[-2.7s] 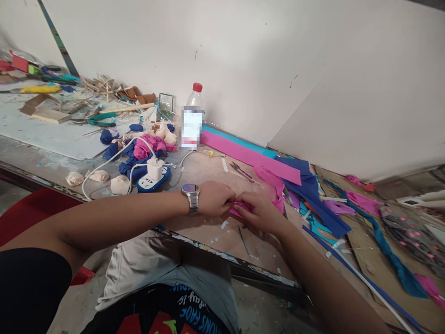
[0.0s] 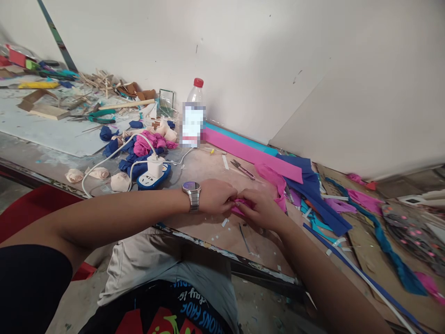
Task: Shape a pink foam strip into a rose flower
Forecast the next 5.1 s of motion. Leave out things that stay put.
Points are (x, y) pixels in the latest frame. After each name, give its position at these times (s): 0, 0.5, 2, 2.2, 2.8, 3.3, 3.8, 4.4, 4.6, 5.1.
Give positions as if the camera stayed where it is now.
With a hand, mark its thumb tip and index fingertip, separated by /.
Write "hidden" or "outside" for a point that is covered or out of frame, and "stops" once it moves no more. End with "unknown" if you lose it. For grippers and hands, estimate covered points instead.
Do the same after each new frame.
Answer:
left hand: (237, 204)/(230, 202) (233, 199)/(229, 199) (235, 196)/(233, 196) (236, 196)/(235, 196) stops
right hand: (237, 203)/(231, 201) (238, 201)/(234, 202) (240, 199)/(235, 201) (241, 199)/(236, 200) (242, 198)/(238, 202) (240, 197)/(237, 199) (241, 194)/(241, 194) (242, 195)/(241, 196) stops

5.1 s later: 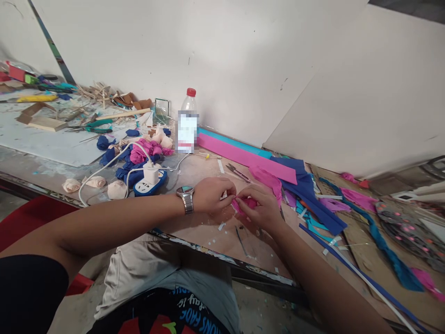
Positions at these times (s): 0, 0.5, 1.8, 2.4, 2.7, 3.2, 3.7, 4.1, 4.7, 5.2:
left hand: (233, 198)/(232, 198) (235, 197)/(233, 198) (236, 196)/(233, 197) (235, 187)/(231, 194) (237, 189)/(236, 191) (241, 195)/(239, 195) stops
right hand: (237, 198)/(237, 200) (237, 197)/(238, 199) (243, 195)/(244, 195) (245, 193)/(246, 194) (242, 194)/(242, 195) (239, 197)/(238, 196) (240, 197)/(241, 197) (239, 197)/(240, 198) (242, 197)/(242, 199) (239, 197)/(241, 201)

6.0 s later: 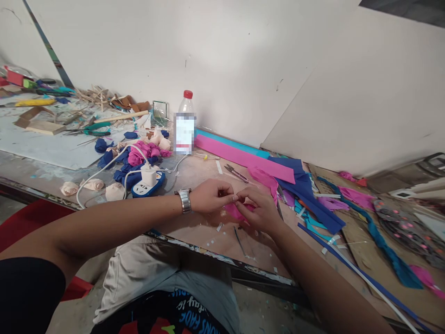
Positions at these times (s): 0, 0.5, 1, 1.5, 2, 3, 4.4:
left hand: (240, 198)/(231, 203) (238, 198)/(230, 201) (236, 196)/(233, 196) (236, 195)/(235, 196) (236, 196)/(235, 197) (235, 197)/(233, 198) (233, 204)/(227, 206)

